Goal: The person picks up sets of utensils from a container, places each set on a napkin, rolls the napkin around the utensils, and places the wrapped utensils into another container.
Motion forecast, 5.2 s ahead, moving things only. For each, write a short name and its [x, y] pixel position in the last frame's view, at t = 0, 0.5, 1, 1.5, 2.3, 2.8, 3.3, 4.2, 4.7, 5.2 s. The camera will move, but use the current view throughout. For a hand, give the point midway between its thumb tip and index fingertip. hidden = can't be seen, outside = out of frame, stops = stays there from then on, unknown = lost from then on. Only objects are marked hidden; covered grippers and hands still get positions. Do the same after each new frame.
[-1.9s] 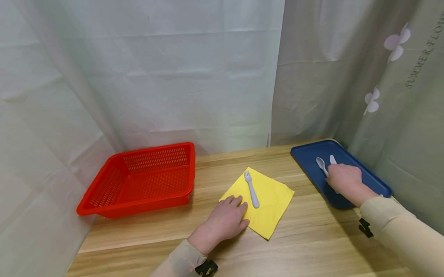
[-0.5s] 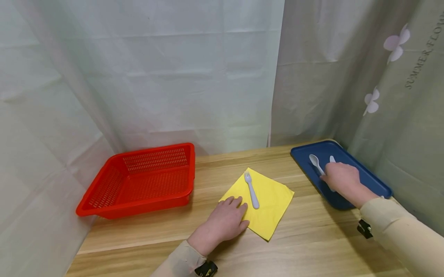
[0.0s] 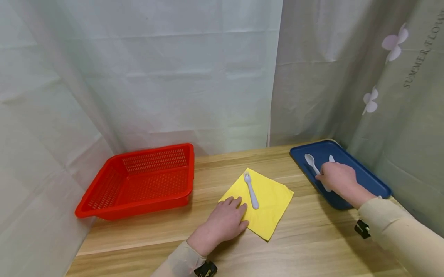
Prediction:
white plastic spoon: [318, 172] [313, 172] [305, 172] [297, 174] [287, 176] [280, 178] [273, 180] [263, 184] stops
right hand: [313, 183] [308, 183] [301, 181] [292, 182] [282, 183] [275, 185] [268, 187] [259, 191] stops

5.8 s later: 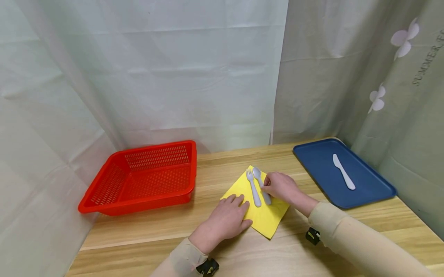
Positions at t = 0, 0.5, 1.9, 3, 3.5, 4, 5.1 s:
right hand: [257, 189] [256, 190] [255, 191] [258, 189] [259, 187] [258, 182] [263, 173]

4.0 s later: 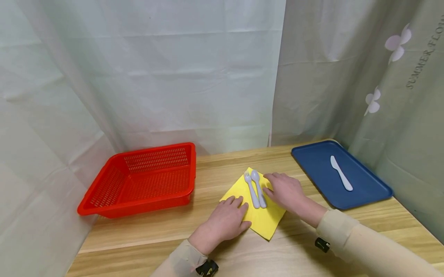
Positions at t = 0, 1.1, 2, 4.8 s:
right hand: [257, 184] [262, 174] [279, 168] [320, 161]

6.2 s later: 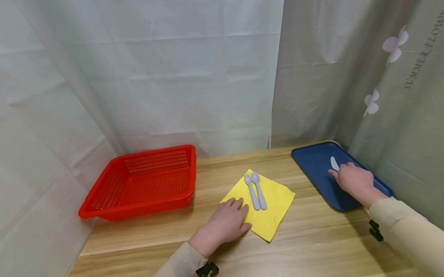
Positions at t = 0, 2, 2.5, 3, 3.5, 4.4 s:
white plastic knife: [338, 170] [340, 173] [340, 173] [339, 173] [335, 172] [325, 170]
right hand: [332, 176] [338, 176] [338, 177] [335, 179] [329, 178] [318, 176]

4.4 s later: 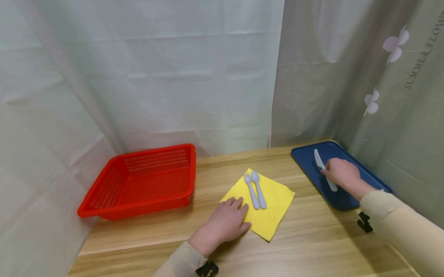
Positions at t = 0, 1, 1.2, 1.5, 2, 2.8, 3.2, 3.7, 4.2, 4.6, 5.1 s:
white plastic knife: [325, 170] [308, 171] [305, 171] [300, 171] [291, 173] [283, 176] [278, 179] [272, 181] [270, 182] [268, 183] [266, 185]
right hand: [318, 176] [301, 175] [298, 175] [292, 175] [283, 176] [276, 180] [270, 182] [265, 185] [262, 186] [261, 187] [260, 189]

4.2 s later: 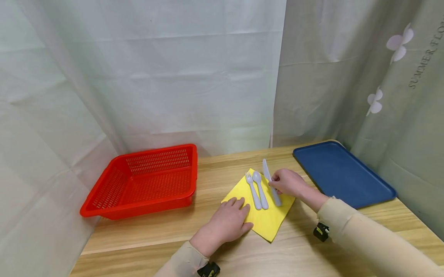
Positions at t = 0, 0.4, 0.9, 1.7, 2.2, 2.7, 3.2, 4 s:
right hand: [264, 187] [263, 188] [261, 189] [261, 190] [261, 191] [263, 191] [263, 191] [270, 198]

